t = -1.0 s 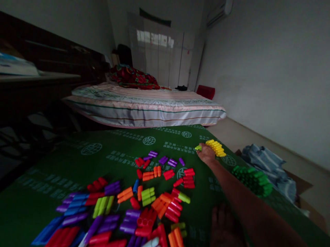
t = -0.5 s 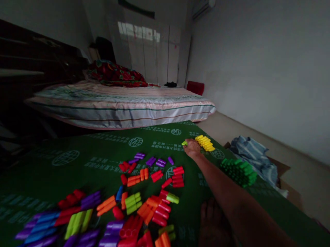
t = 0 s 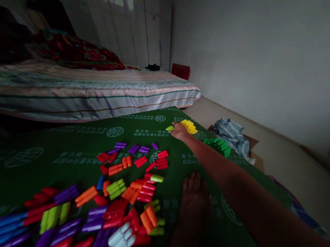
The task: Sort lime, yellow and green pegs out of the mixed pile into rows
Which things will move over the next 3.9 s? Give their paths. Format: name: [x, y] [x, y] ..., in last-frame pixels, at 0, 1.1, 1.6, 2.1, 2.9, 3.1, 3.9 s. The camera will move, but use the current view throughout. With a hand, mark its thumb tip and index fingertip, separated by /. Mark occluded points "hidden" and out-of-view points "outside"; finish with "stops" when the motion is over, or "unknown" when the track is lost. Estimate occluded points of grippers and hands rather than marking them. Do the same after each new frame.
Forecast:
left hand: [210, 194]/[207, 183] [208, 192]/[203, 188] [202, 187]/[203, 184] unknown
right hand: [171, 132]/[172, 126] [169, 133]/[167, 133] [167, 131]/[165, 130] [167, 127]/[166, 125] [179, 127]/[178, 124] [179, 128]/[178, 126] [179, 129]/[180, 127]

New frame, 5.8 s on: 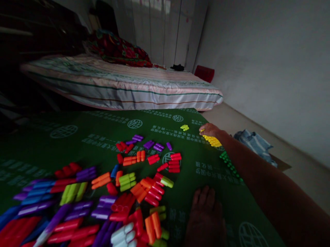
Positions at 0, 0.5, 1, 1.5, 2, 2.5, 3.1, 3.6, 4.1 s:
left hand: [226, 220]/[220, 205] [226, 219]/[221, 205] [226, 219]/[221, 206] [227, 219]/[222, 205] [226, 218]/[222, 204] [224, 217]/[221, 204] [222, 217]/[220, 204] [219, 214]/[218, 202] [215, 214]/[216, 202]
right hand: [200, 134]/[199, 133] [201, 135]/[199, 133] [202, 135]/[200, 133] [200, 134]/[200, 133] [203, 127]/[207, 127] [227, 144]/[224, 140] outside outside outside

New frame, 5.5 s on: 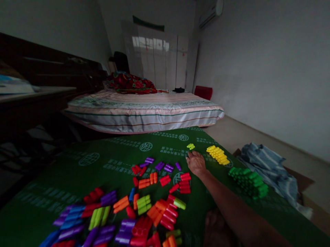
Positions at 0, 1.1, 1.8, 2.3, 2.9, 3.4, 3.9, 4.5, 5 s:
left hand: [241, 239]/[235, 220] [237, 229]/[236, 214] [235, 238]/[235, 227] [234, 237]/[235, 226] [229, 224]/[231, 216] [239, 181]/[231, 175] [250, 164]/[233, 161] [254, 164]/[241, 164] [253, 165]/[246, 171]
right hand: [188, 157]/[188, 154] [188, 156]/[189, 155] [228, 164]/[227, 159] [231, 164]/[229, 157] [271, 172]/[260, 174] [268, 172]/[256, 173] [267, 170]/[255, 170] [265, 169]/[256, 175] [262, 168]/[257, 177]

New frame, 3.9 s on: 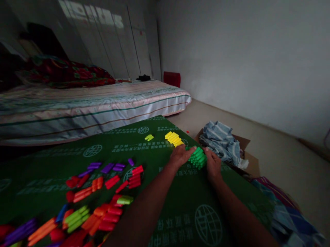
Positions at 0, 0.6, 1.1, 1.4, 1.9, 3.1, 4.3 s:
green peg block: [197, 157] [197, 156] [196, 157] [197, 156] [199, 161] [205, 169] [203, 170]
left hand: [196, 147]/[186, 146] [198, 146]/[192, 148] [197, 147]/[195, 153] [197, 147]/[195, 154] [200, 150]/[199, 158] [206, 156]/[200, 156] [172, 133]/[169, 139]
right hand: [206, 149]/[200, 150] [204, 148]/[200, 154] [203, 148]/[201, 156] [203, 148]/[202, 156] [205, 152]/[204, 161] [213, 160]/[206, 161] [202, 142]/[204, 142]

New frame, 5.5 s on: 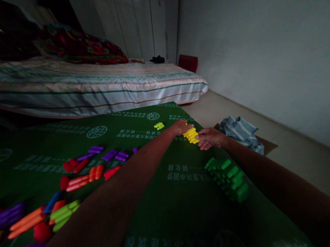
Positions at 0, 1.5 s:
yellow peg block: [191, 134] [198, 143]
left hand: [194, 125]/[188, 123] [200, 134]/[192, 128]
right hand: [193, 137]/[195, 136] [201, 149]/[203, 150]

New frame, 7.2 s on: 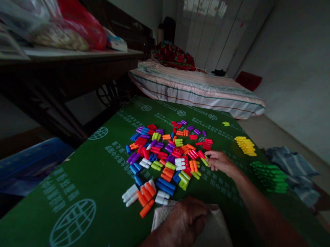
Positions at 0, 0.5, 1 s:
lime double peg: [205, 162] [203, 205] [205, 220]
red peg piece: [201, 155] [193, 192] [183, 188]
left hand: [208, 220]/[210, 232] [197, 199]/[198, 189] [185, 187]/[186, 194]
right hand: [206, 160]/[203, 155] [203, 201]/[195, 194] [207, 219]/[199, 212]

